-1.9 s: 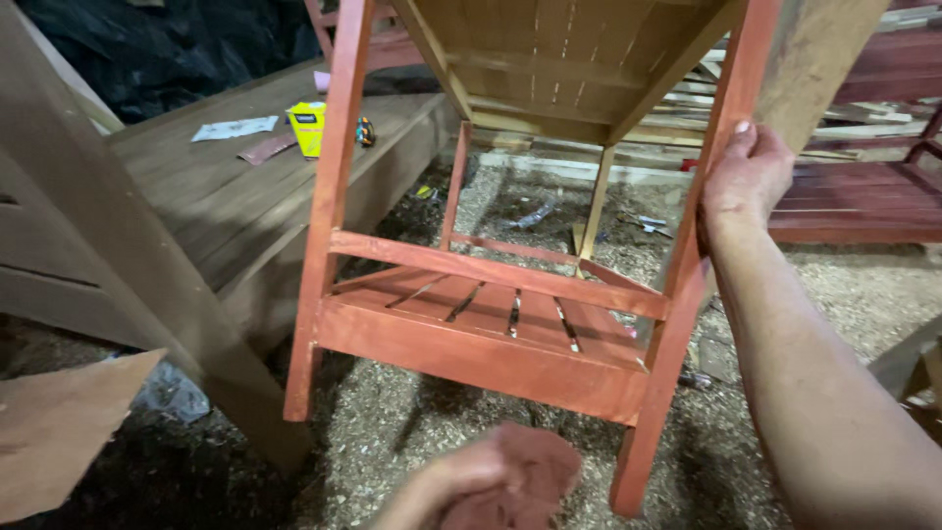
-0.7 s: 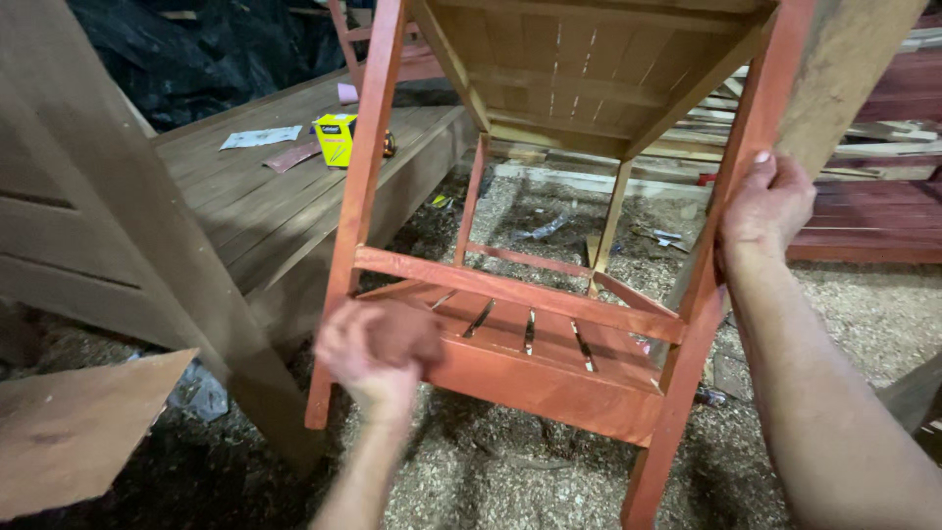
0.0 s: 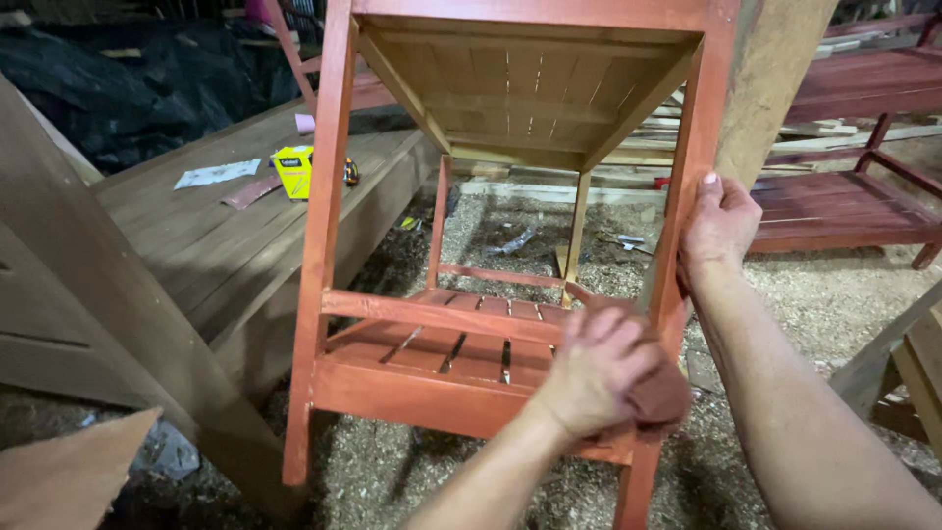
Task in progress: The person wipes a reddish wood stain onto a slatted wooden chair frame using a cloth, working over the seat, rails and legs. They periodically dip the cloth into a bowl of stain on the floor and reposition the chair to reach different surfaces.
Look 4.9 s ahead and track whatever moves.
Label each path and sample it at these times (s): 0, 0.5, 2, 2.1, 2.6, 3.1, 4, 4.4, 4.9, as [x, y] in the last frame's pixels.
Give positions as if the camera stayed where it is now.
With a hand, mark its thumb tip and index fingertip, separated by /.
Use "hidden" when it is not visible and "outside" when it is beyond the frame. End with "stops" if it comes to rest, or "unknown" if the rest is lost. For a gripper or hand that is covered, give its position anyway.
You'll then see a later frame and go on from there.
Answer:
red-stained slatted wooden shelf frame: [500, 221] [498, 226] [538, 92] [543, 107] [467, 132] [460, 192] outside stops
reddish-brown staining cloth: [648, 375] [575, 287] [769, 173] [785, 190] [584, 192] outside outside outside outside
left hand: [631, 400]/[654, 354] [568, 287]/[564, 251] [754, 198]/[705, 151] [766, 217]/[719, 166] [589, 179]/[540, 163] [343, 483]/[310, 482] outside unknown
right hand: [711, 173]/[695, 184] [712, 181]/[696, 187] [775, 132]/[749, 124] [779, 154]/[752, 148] [602, 306]/[580, 317] outside [421, 525]/[371, 479] outside outside

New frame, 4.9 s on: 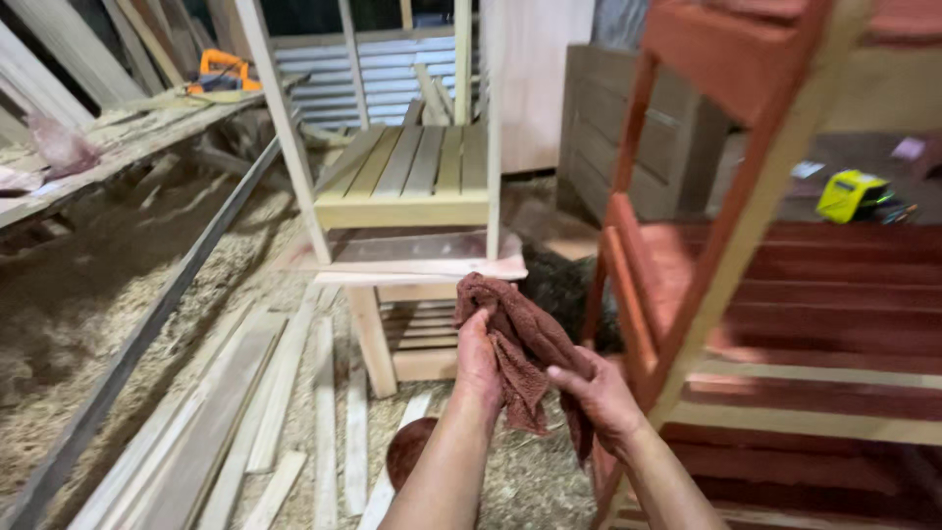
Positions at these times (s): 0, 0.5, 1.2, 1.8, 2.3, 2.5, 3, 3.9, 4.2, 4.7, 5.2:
reddish-brown staining cloth: [518, 342] [467, 396] [448, 487] [451, 437] [463, 453] [463, 450] [457, 470] [459, 435] [467, 437] [461, 430] [474, 452]
left hand: [488, 303]/[511, 293] [444, 400]/[437, 373] [431, 473]/[429, 451] [478, 482]/[439, 432] [449, 457]/[446, 444] [460, 463]/[457, 440] [468, 478]/[450, 452] [472, 438]/[459, 421] [487, 438]/[459, 406] [480, 409]/[468, 432] [477, 444]/[469, 433]
right hand: [550, 372]/[547, 350] [499, 374]/[495, 357] [469, 475]/[464, 464] [443, 400]/[435, 382] [483, 451]/[479, 426] [460, 480]/[464, 407] [473, 487]/[472, 480] [450, 475]/[464, 433] [452, 478]/[451, 461] [438, 475]/[445, 467] [457, 473]/[467, 453]

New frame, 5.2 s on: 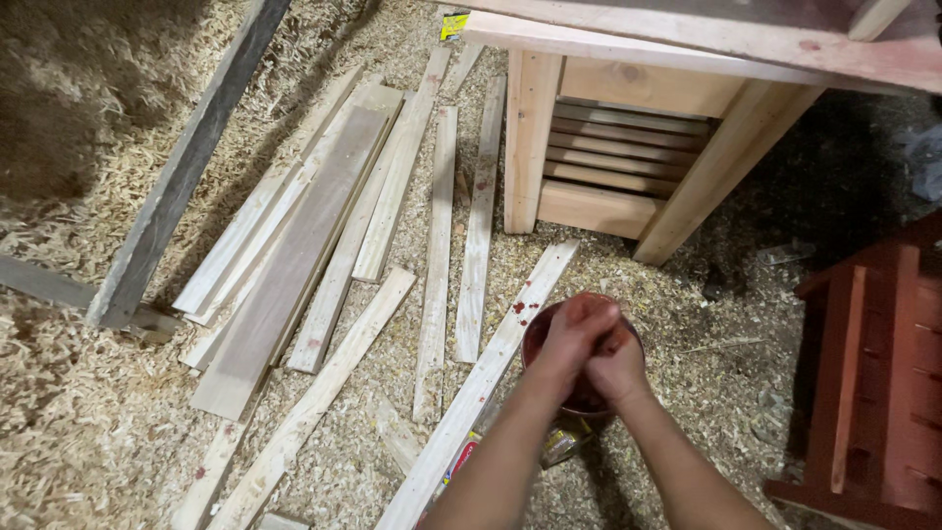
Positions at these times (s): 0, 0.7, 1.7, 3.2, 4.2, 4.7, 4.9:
reddish-brown staining cloth: [601, 327] [626, 302] [656, 323] [643, 346] [613, 335] [599, 350] [589, 357]
left hand: [613, 325]/[600, 303] [599, 316]/[612, 300] [557, 312]/[586, 306] [603, 324]/[597, 314] [604, 321]/[611, 334] [602, 328]/[610, 338] [602, 331]/[610, 338]
right hand: [572, 341]/[586, 321] [593, 297]/[603, 290] [664, 280]/[700, 287] [690, 296]/[690, 295] [603, 312]/[611, 327] [563, 366]/[576, 332] [554, 379]/[571, 382]

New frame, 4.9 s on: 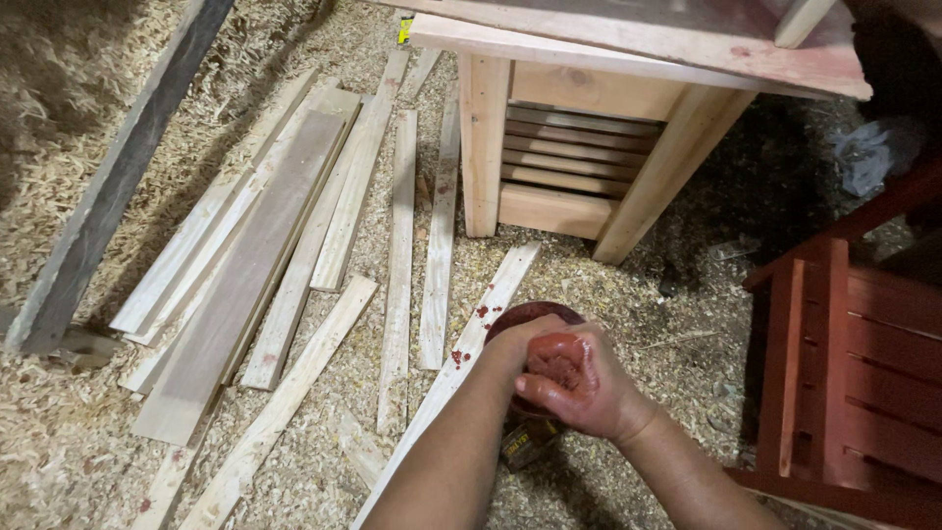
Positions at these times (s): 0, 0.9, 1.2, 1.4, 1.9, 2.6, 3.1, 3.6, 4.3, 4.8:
reddish-brown staining cloth: [556, 361] [576, 333] [589, 315] [583, 296] [654, 206] [807, 184] outside outside outside outside
left hand: [569, 333]/[577, 340] [558, 329]/[568, 327] [541, 301]/[536, 276] [536, 306]/[533, 266] [616, 248]/[608, 196] [925, 174]/[831, 112] outside outside outside outside
right hand: [520, 386]/[537, 388] [548, 320]/[580, 311] [599, 309]/[620, 289] [612, 283]/[632, 258] [648, 204]/[684, 171] [831, 271]/[866, 194] outside outside outside outside

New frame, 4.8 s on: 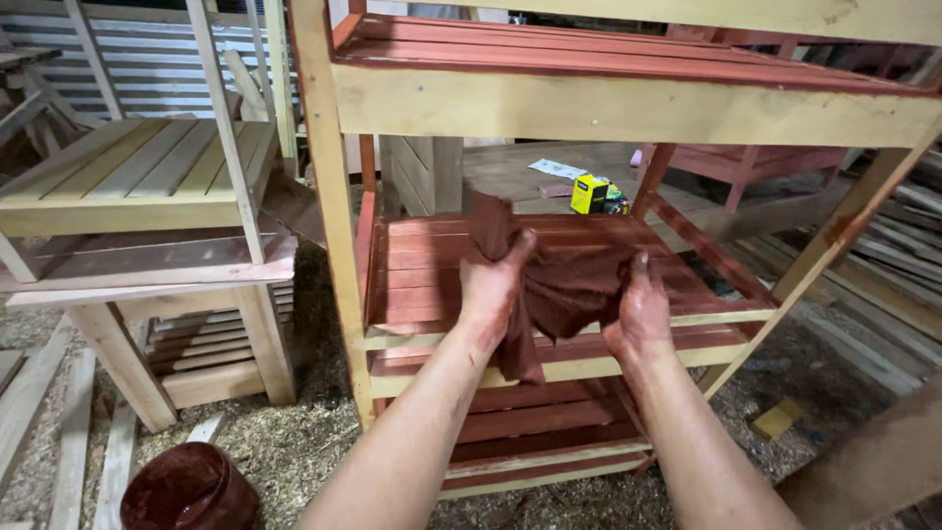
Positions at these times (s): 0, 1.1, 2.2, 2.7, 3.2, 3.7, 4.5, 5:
reddish-brown staining cloth: [545, 287] [510, 274] [480, 249] [611, 127] [763, 32] [537, 47] [819, 58] [665, 46]
left hand: [530, 237]/[507, 221] [492, 199]/[458, 187] [479, 174]/[436, 180] [551, 125]/[533, 78] [512, 135]/[500, 27] [497, 140]/[491, 84] [501, 131]/[491, 92] [500, 126]/[486, 84]
right hand: [643, 250]/[627, 238] [567, 253]/[558, 244] [512, 273]/[528, 230] [611, 151]/[648, 114] [785, 33]/[809, 8] [513, 68]/[511, 15] [850, 52]/[859, 12] [602, 67]/outside

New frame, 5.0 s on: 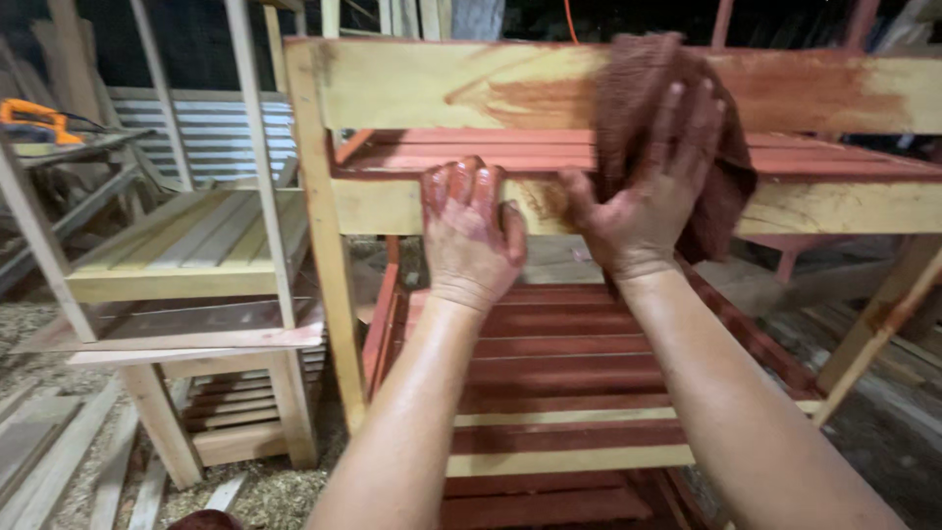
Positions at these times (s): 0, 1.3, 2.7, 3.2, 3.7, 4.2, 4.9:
reddish-brown staining cloth: [670, 132] [941, 138] [628, 136] [425, 139] [544, 141] [571, 133] [365, 94]
left hand: [510, 207]/[495, 171] [605, 222]/[595, 183] [450, 261]/[417, 189] [438, 271]/[399, 203] [388, 268]/[398, 203] [314, 179]/[303, 147] [274, 197]/[279, 169]
right hand: [610, 152]/[686, 89] [905, 175]/outside [606, 171]/[621, 103] [395, 160]/[351, 120] [514, 184]/[486, 137] [535, 173]/[521, 122] [318, 127]/[284, 83]

